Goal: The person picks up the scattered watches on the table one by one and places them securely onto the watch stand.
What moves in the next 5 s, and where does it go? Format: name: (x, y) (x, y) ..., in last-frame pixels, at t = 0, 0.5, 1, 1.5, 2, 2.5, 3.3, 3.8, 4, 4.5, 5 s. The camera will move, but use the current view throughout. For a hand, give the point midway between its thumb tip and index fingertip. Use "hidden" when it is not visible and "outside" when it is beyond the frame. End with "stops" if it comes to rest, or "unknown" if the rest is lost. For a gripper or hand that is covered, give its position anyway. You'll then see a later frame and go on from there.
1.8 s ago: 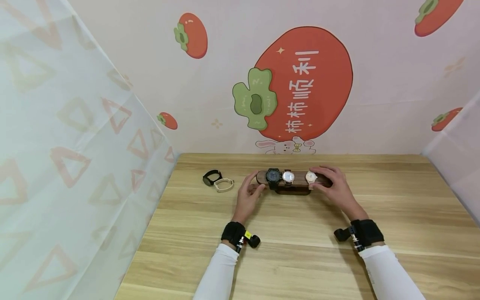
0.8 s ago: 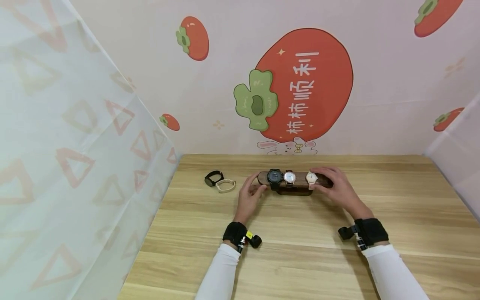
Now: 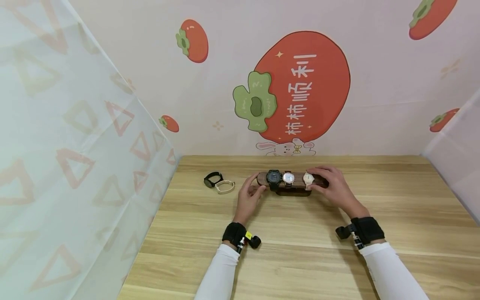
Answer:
cream watch with round face: (224, 187) (224, 187) (224, 187) (224, 187) (224, 187) (224, 187) (224, 187) (228, 188) (229, 189) (235, 192) (248, 194)
left hand: (258, 181) (258, 181) (258, 180) (259, 180) (258, 180) (253, 185) (227, 189) (226, 193) (228, 194) (235, 195) (247, 196)
right hand: (305, 180) (301, 180) (297, 180) (298, 180) (298, 180) (306, 184) (311, 204) (309, 207) (310, 208) (309, 209) (305, 210)

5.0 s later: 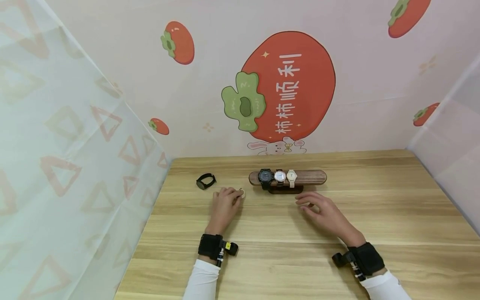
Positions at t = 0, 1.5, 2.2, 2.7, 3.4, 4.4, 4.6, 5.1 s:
cream watch with round face: (240, 193) (276, 202) (277, 205) (279, 206) (281, 201) stops
left hand: (240, 196) (274, 204) (277, 204) (277, 206) (275, 203) stops
right hand: (297, 207) (278, 202) (279, 205) (278, 209) (285, 202) stops

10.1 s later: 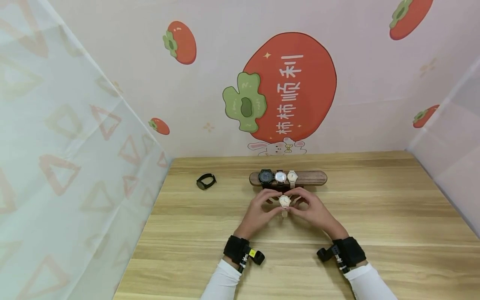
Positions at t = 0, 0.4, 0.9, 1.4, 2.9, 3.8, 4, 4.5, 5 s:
cream watch with round face: (284, 203) (285, 203) (286, 203) (287, 202) (306, 188) (317, 185) (320, 185) (326, 183) (332, 181)
left hand: (280, 203) (265, 192) (253, 182) stops
right hand: (283, 203) (282, 203) (282, 204) (284, 203) (304, 188) (316, 185) (319, 185) (325, 183) (330, 180)

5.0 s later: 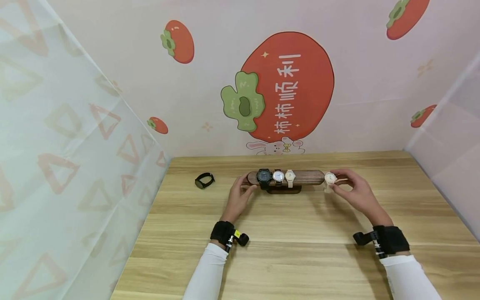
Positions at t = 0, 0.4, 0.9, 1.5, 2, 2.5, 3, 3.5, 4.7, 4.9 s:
cream watch with round face: (330, 180) (330, 177) (325, 177) (322, 176) (321, 176) (319, 176) (316, 176) (314, 176) (308, 176) (306, 177)
right hand: (328, 179) (328, 177) (324, 177) (321, 176) (319, 176) (317, 176) (314, 175) (312, 176) (306, 176) (304, 176)

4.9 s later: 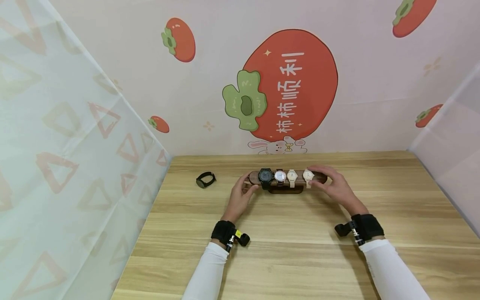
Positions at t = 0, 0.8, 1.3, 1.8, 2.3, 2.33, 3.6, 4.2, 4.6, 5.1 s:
left hand: (252, 179) (252, 179) (252, 179) (252, 179) (249, 179) (248, 179) (211, 184) (200, 183) stops
right hand: (306, 176) (302, 177) (302, 177) (302, 177) (302, 177) (302, 177) (299, 199) (293, 207) stops

